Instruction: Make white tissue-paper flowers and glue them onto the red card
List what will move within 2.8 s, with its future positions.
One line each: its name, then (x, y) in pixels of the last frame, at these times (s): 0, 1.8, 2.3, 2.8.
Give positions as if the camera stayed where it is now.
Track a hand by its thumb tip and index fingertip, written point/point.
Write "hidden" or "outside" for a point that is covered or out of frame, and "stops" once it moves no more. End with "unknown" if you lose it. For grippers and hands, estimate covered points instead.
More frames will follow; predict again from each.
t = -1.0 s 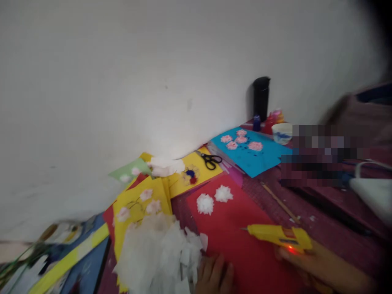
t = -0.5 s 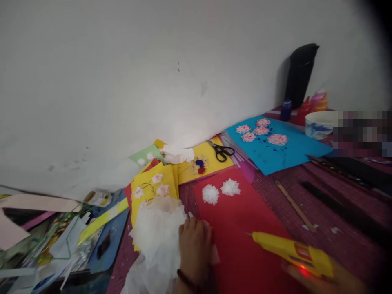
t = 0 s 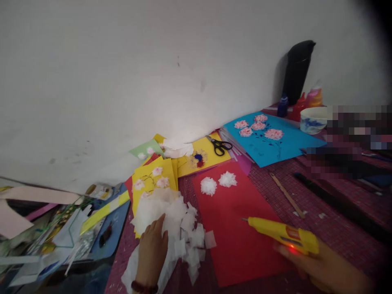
yellow hot glue gun: (287, 235) (260, 205) (263, 208) (262, 210)
right hand: (277, 245)/(270, 242) (258, 219)/(251, 210) (263, 220)/(260, 216) (258, 220)/(263, 218)

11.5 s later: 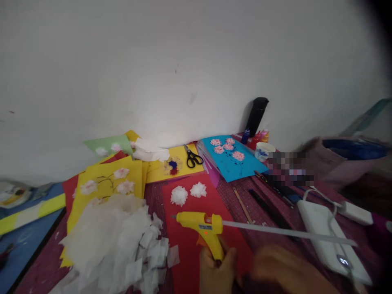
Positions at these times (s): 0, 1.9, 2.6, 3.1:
yellow hot glue gun: (203, 225) (226, 219) (235, 225) (233, 220)
long translucent glue stick: (288, 233) (280, 223) (294, 237) (290, 233)
left hand: (235, 245)/(224, 252) (223, 287)/(221, 282) (222, 285)/(221, 280) (221, 284)/(222, 280)
right hand: (260, 281)/(239, 255) (222, 227)/(228, 225) (231, 234)/(239, 233) (228, 229)/(233, 227)

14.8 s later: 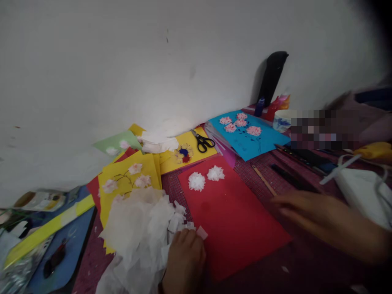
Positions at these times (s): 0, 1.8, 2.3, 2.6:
thin wooden stick: (265, 181) (299, 184) (228, 183) (234, 192)
small white tissue square: (202, 233) (178, 211) (195, 199) (195, 201)
left hand: (196, 243)/(203, 250) (179, 209)/(176, 211) (192, 194)/(189, 196) (193, 196)/(192, 200)

